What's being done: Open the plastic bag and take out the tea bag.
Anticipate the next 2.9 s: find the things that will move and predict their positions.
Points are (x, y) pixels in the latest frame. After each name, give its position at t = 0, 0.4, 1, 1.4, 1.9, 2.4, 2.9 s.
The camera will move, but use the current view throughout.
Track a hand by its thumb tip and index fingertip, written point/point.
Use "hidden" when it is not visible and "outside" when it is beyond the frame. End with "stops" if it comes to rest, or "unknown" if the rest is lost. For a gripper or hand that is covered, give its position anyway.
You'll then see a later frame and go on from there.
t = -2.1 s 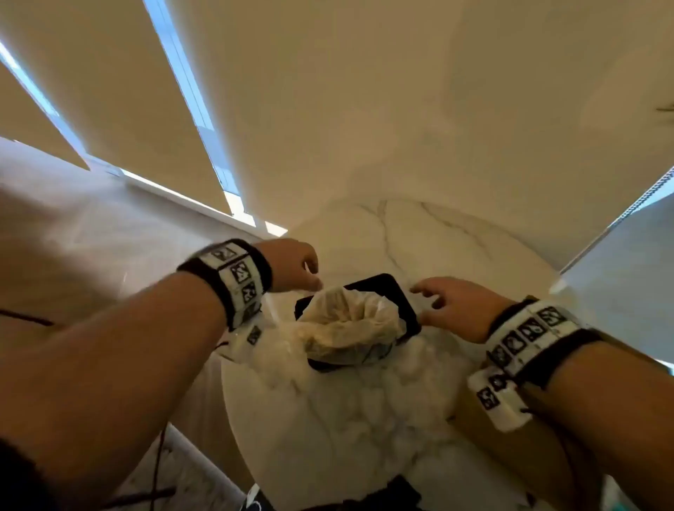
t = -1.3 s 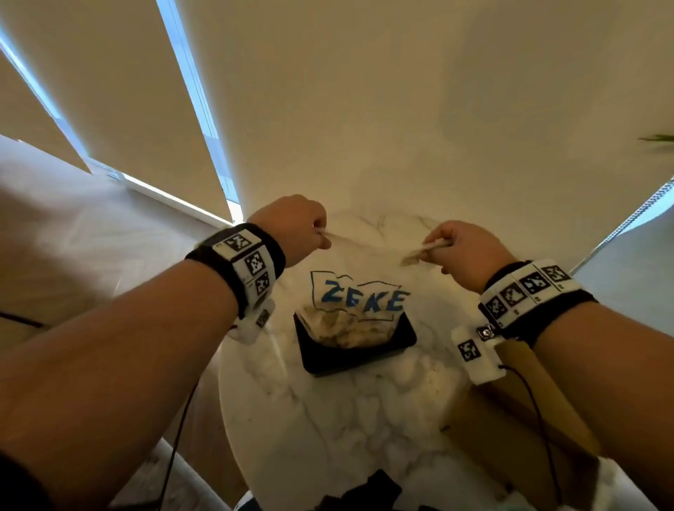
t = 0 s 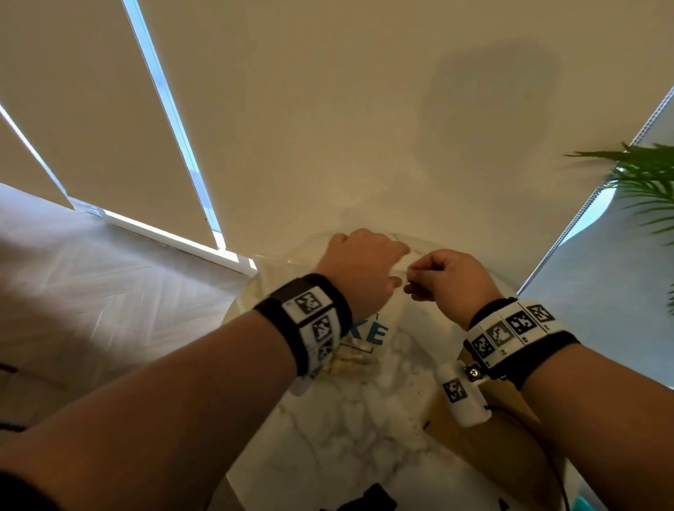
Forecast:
translucent plastic bag with blue lettering: (363, 332) (367, 330) (354, 319) (355, 324) (362, 318) (360, 339) (361, 348)
left hand: (403, 275)/(406, 251) (401, 267)/(396, 270) (271, 253)/(270, 253) (337, 271)/(335, 275) (340, 299)/(346, 304) (330, 321)/(327, 326) (335, 313)/(335, 322)
right hand: (411, 272)/(411, 275) (406, 273)/(404, 277) (434, 260)/(431, 263) (425, 266)/(420, 263) (382, 302)/(372, 305) (375, 325)/(359, 338) (399, 329)/(386, 323)

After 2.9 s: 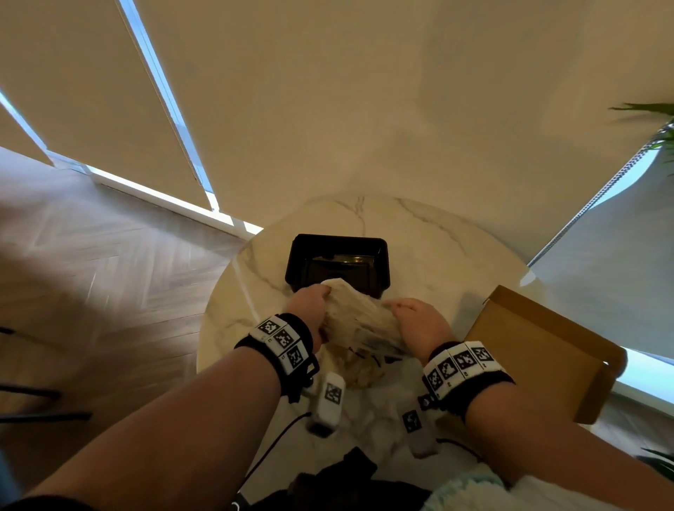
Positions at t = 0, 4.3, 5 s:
translucent plastic bag with blue lettering: (360, 329) (342, 336) (359, 332)
left hand: (332, 290)/(333, 298) (313, 305)/(313, 325) (319, 330)/(310, 325)
right hand: (402, 308)/(388, 301) (386, 315)/(387, 341) (407, 309)/(406, 312)

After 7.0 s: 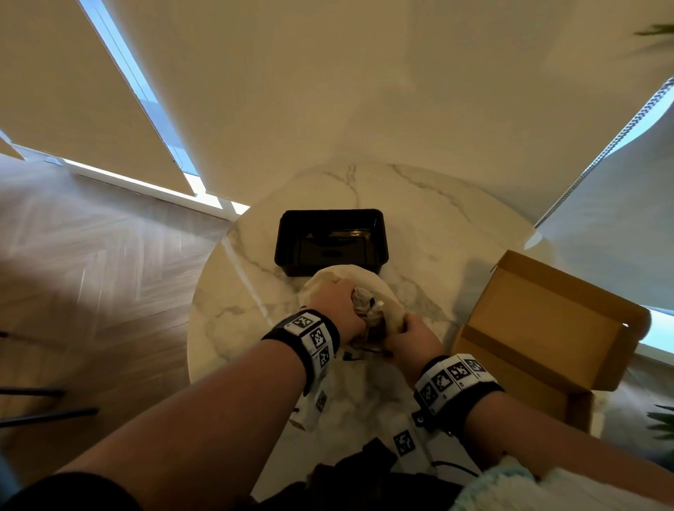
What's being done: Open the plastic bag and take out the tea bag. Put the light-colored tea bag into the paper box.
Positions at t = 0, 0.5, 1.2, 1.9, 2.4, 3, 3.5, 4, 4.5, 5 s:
translucent plastic bag with blue lettering: (363, 303) (364, 321) (328, 335) stops
brown cardboard box: (548, 339) (548, 339) (548, 339) (548, 339) (542, 352) (483, 385) (447, 440) stops
bunch of light-colored tea bags: (364, 306) (359, 292) (359, 285) (424, 305) (403, 227) (427, 338) (382, 404) (390, 412) (393, 428) (383, 412)
light-colored square tea bag: hidden hidden hidden hidden hidden hidden hidden (424, 354) (430, 341) (510, 385)
left hand: (373, 318)/(360, 305) (357, 293)/(349, 274) (350, 268)/(364, 244) (408, 263)/(418, 262) (382, 170)/(390, 185) (429, 272)/(449, 275) (388, 320)/(405, 331) (408, 339)/(430, 337) (417, 348)/(430, 348) (397, 321)/(407, 348)
right hand: (385, 344)/(388, 331) (383, 336)/(391, 324) (424, 279)/(422, 272) (428, 263)/(415, 255) (452, 394)/(448, 384) (434, 437)/(425, 431) (450, 363)/(443, 357) (433, 329)/(428, 337) (446, 329)/(460, 313) (538, 370)/(524, 364)

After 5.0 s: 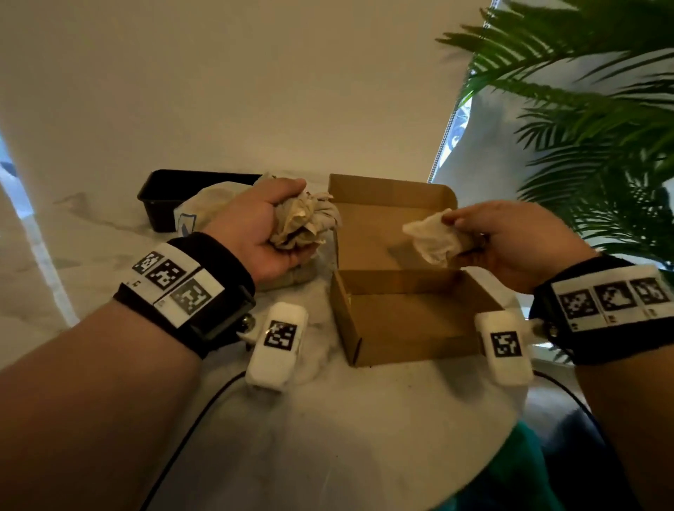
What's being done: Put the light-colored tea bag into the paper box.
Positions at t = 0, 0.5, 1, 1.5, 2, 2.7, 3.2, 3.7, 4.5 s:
bunch of light-colored tea bags: (302, 216) (301, 218) (303, 217) (298, 223) (309, 226) (297, 217) (314, 251) (247, 177) (272, 215)
light-colored square tea bag: (437, 238) (445, 297) (445, 302) hidden hidden hidden hidden hidden hidden
small tea bag with string and tag: hidden hidden hidden (303, 221) (365, 201) (382, 171) (376, 141) (338, 215) (364, 209)
left hand: (306, 184)/(321, 200) (304, 179)/(321, 202) (303, 178)/(321, 200) (304, 181)/(328, 201) (313, 190)/(325, 206) (312, 198)/(319, 184) (341, 232)/(345, 234) (247, 123)/(248, 131) (289, 172)/(288, 179)
right hand: (456, 222)/(442, 221) (448, 274)/(457, 284) (400, 243)/(393, 245) (312, 217)/(303, 206) (377, 193)/(371, 194) (393, 163)/(381, 156) (380, 137)/(368, 130) (345, 208)/(326, 204) (369, 184)/(353, 177)

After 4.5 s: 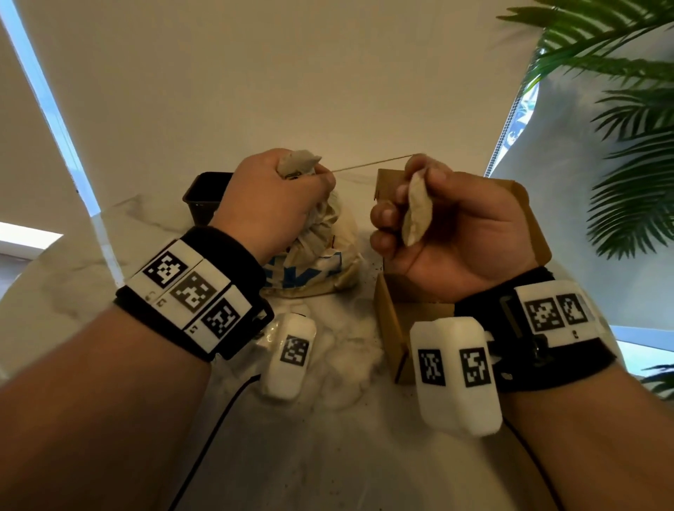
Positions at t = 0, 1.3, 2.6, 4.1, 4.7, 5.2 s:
bunch of light-colored tea bags: (311, 216) (344, 237) (334, 229) (361, 308) (359, 302) (342, 221)
small tea bag with string and tag: (417, 208) (429, 169) (428, 191) (451, 300) stops
left hand: (329, 169)/(328, 177) (368, 232)/(355, 237) (358, 176)/(346, 192) (398, 318)/(402, 297) (401, 303)/(400, 289) (355, 176)/(364, 192)
right hand: (424, 177)/(404, 169) (438, 156)/(436, 133) (431, 186)/(426, 169) (451, 280)/(454, 281) (429, 284)/(468, 304) (413, 139)/(386, 192)

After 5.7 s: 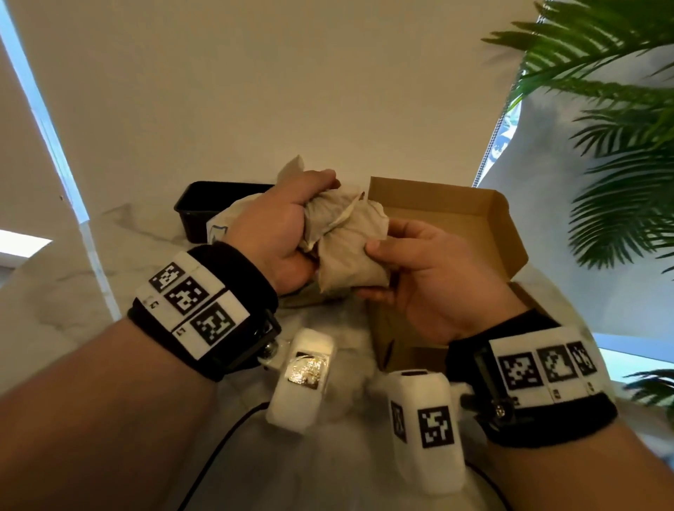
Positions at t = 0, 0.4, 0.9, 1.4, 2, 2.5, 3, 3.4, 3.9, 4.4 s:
bunch of light-colored tea bags: (335, 227) (321, 221) (332, 253) (338, 247) (349, 311) (343, 258) (346, 242) (341, 247) (329, 245) (336, 244)
light-colored square tea bag: (353, 253) (394, 222) (389, 225) (443, 215) (497, 317) stops
light-colored square tea bag: hidden hidden hidden hidden hidden hidden (353, 248) (384, 237) (381, 235) (489, 252)
left hand: (337, 177)/(347, 193) (342, 181)/(345, 197) (374, 218)/(384, 236) (361, 207)/(369, 222) (399, 295)/(391, 299) (379, 214)/(386, 234) (348, 159)/(387, 223) (360, 184)/(401, 230) (356, 205)/(378, 221) (364, 198)/(366, 221)
right hand: (367, 245)/(359, 227) (409, 221)/(403, 209) (400, 223)/(403, 194) (470, 220)/(460, 200) (501, 288)/(521, 301) (453, 217)/(457, 245) (359, 239)/(360, 233) (395, 231)/(396, 227) (393, 237)/(387, 200) (502, 247)/(483, 231)

